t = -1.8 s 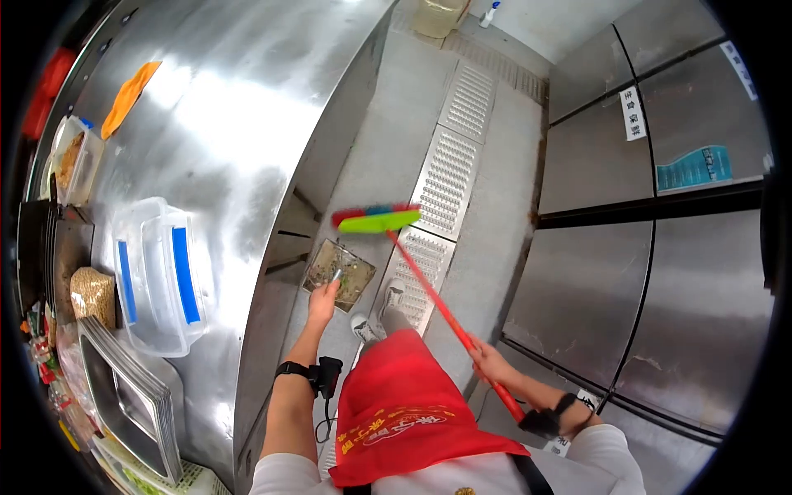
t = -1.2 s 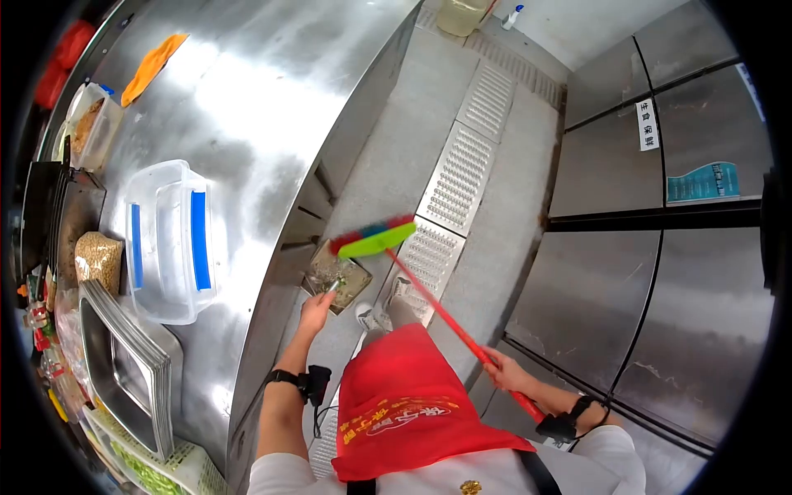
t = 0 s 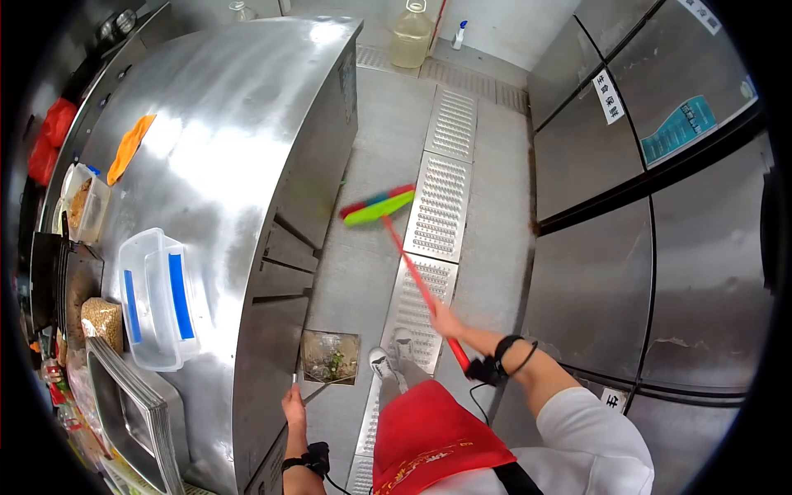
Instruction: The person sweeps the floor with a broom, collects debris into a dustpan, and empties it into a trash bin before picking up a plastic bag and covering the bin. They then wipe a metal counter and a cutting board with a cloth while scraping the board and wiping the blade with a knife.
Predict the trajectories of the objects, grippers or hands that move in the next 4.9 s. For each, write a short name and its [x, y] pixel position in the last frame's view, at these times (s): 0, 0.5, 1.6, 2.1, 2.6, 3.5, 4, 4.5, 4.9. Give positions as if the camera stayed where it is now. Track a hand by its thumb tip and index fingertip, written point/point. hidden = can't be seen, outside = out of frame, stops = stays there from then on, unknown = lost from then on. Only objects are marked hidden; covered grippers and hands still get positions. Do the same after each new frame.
green broom with red handle: [403, 252] [386, 343] [528, 52] [526, 26] [515, 19] [519, 6] outside [508, 7] outside
long-handled metal dustpan: [329, 358] [334, 352] [426, 113] [451, 72] [449, 68] [455, 61] [454, 54] stops
left hand: [294, 383]/[299, 398] [312, 370]/[317, 386] [451, 36]/[449, 43] [471, 5]/[472, 8] [472, 4]/[473, 8] outside/[473, 4] outside outside/[510, 9] [522, 25]/[515, 38]
right hand: [435, 319]/[434, 301] [513, 407]/[505, 384] [549, 89]/[548, 91] [536, 42]/[536, 45] [516, 28]/[517, 30] [535, 13]/[534, 17] outside outside/[515, 0] outside

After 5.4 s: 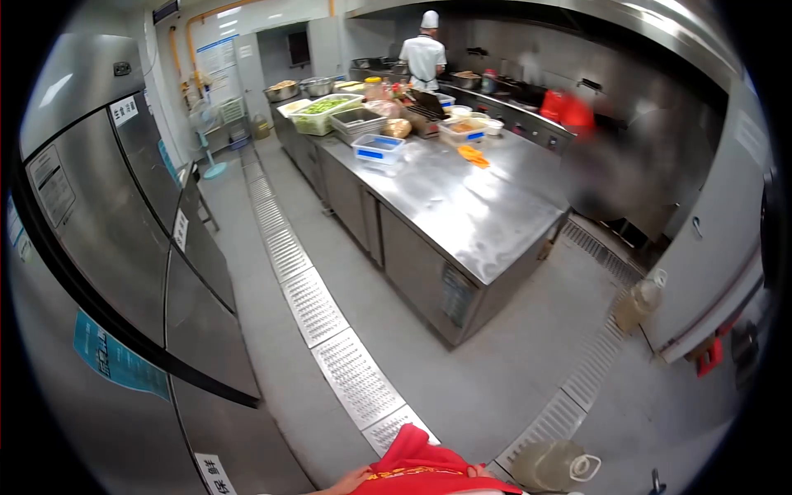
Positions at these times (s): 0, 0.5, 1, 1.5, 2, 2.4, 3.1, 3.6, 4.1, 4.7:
small brown food scrap: hidden hidden hidden hidden [310, 111] [310, 111] [310, 111] [310, 111] [311, 110] [276, 103]
left hand: [374, 465]/[374, 463] [320, 298]/[322, 304] [277, 226]/[279, 231] [249, 198]/[250, 202] unknown
right hand: [469, 442]/[464, 444] [392, 308]/[395, 314] [317, 222]/[322, 230] [292, 185]/[295, 192] unknown

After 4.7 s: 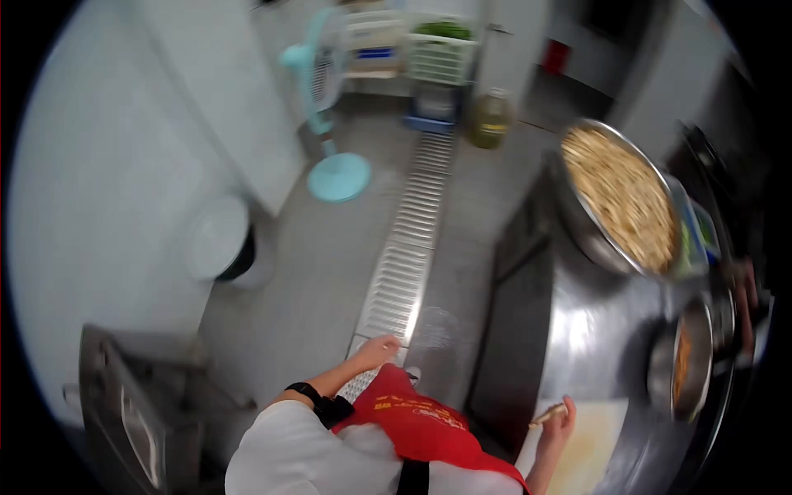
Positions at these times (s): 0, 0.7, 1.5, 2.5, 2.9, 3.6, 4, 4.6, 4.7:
small brown food scrap: [547, 416] [364, 207] [241, 220] hidden hidden hidden hidden hidden hidden
clear plastic bag: hidden [200, 353] [200, 353] [200, 353] [200, 353] [200, 353] [196, 351] [175, 311] [176, 306]
left hand: [397, 352]/[398, 350] [210, 246]/[215, 246] [210, 262]/[216, 267] [183, 256]/[186, 262] [176, 344]/[178, 348] [202, 353]/[202, 353] [200, 351]/[199, 352] [154, 332]/[153, 330] [150, 320]/[151, 319]
right hand: [555, 416]/[566, 401] [352, 197]/[354, 190] [228, 213]/[231, 212] [217, 230]/[222, 232] [180, 294]/[182, 295] [190, 351]/[190, 351] [193, 355]/[191, 352] [166, 310]/[168, 308] [168, 297]/[170, 295]

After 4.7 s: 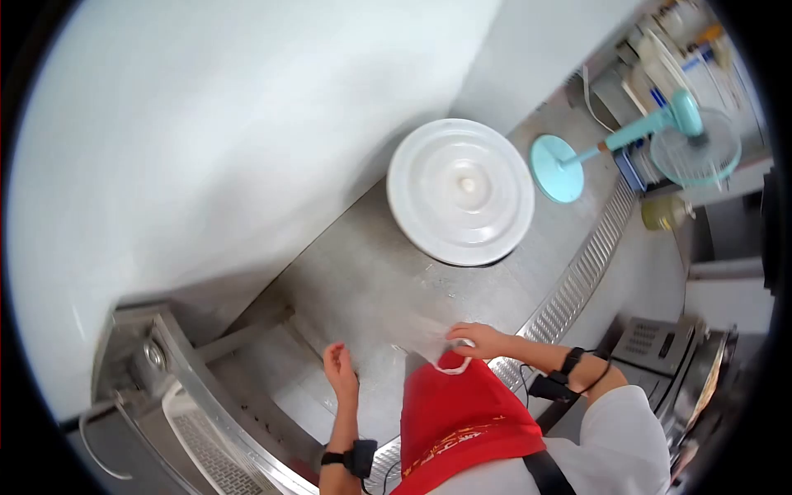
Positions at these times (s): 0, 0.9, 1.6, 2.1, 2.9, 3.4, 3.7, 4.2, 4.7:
round white bin lid: [462, 191] [471, 189] [484, 154] [503, 115] [503, 147] [477, 189] [482, 193] hidden hidden
clear plastic bag: [408, 324] [615, 283] [608, 260] [583, 200] [501, 231] hidden hidden hidden hidden
left hand: [350, 353]/[347, 346] [452, 240]/[452, 250] [468, 187]/[463, 193] [489, 89]/[485, 96] [469, 176]/[471, 179] [447, 246]/[443, 250] [458, 280]/[452, 276] [597, 362]/[594, 358] [614, 400]/[612, 397]
right hand: [458, 351]/[449, 338] [634, 317]/[632, 308] [655, 284]/[646, 287] [659, 206]/[649, 206] [482, 218]/[480, 197] [509, 296]/[511, 275] [522, 367]/[518, 357] [550, 431]/[543, 420] outside

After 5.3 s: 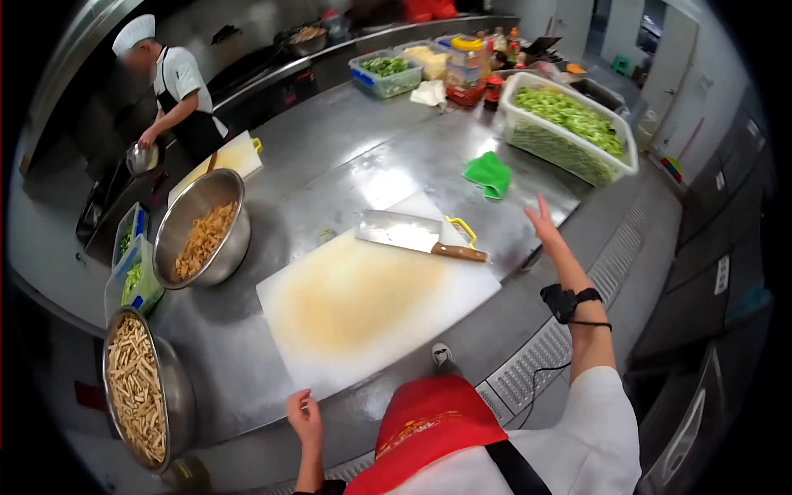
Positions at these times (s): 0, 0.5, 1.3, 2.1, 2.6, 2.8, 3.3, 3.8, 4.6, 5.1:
green cloth: [488, 174] [469, 168] [374, 164] [294, 236] [235, 310] [261, 372] [199, 394] [265, 366] [300, 310] [290, 313]
cleaver with wooden handle: [410, 234] [410, 234] [410, 240] [485, 198] [415, 249] [391, 280] [387, 286] [394, 281] [422, 289] [398, 290]
left hand: [313, 401]/[307, 392] [328, 364]/[315, 351] [383, 181]/[381, 165] [299, 253]/[304, 248] [253, 324]/[252, 315] [276, 391]/[276, 380] [198, 397]/[196, 392] [272, 380]/[270, 370] [314, 329]/[312, 315] [297, 329]/[296, 318]
right hand: [525, 210]/[537, 193] [468, 161]/[471, 154] [448, 251]/[440, 232] [498, 248]/[497, 235] [430, 303]/[430, 290] [406, 334]/[407, 321] [403, 340]/[404, 325] [408, 337]/[412, 321] [440, 339]/[431, 319] [411, 344]/[403, 323]

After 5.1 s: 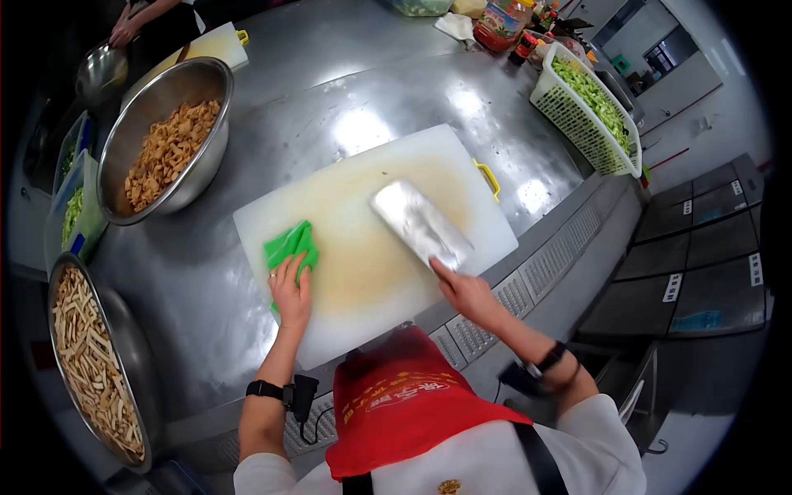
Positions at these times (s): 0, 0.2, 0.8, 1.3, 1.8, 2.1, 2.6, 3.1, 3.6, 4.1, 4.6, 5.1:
green cloth: [291, 250] [257, 260] [247, 270] [245, 269] [246, 269] [250, 268] [255, 265] [254, 265] [251, 271] [246, 280] stops
cleaver with wooden handle: [423, 229] [434, 280] [414, 348] [387, 347] [452, 289] [457, 227] [513, 186] [505, 221] [456, 291] [397, 325] [391, 361] [371, 368]
left hand: [302, 271]/[300, 257] [268, 283]/[265, 268] [258, 295]/[254, 279] [253, 295]/[250, 278] [258, 297]/[251, 279] [265, 293]/[254, 277] [266, 287]/[255, 273] [267, 287]/[255, 273] [267, 293]/[255, 278] [265, 298]/[252, 282] stops
right hand: [451, 297]/[444, 272] [460, 339]/[452, 315] [442, 392]/[426, 370] [419, 397]/[400, 375] [474, 352]/[466, 326] [484, 289]/[472, 262] [547, 219]/[529, 204] [539, 256]/[524, 238] [472, 339]/[465, 313] [403, 374]/[397, 345] [396, 403]/[391, 375] [379, 412]/[372, 384]

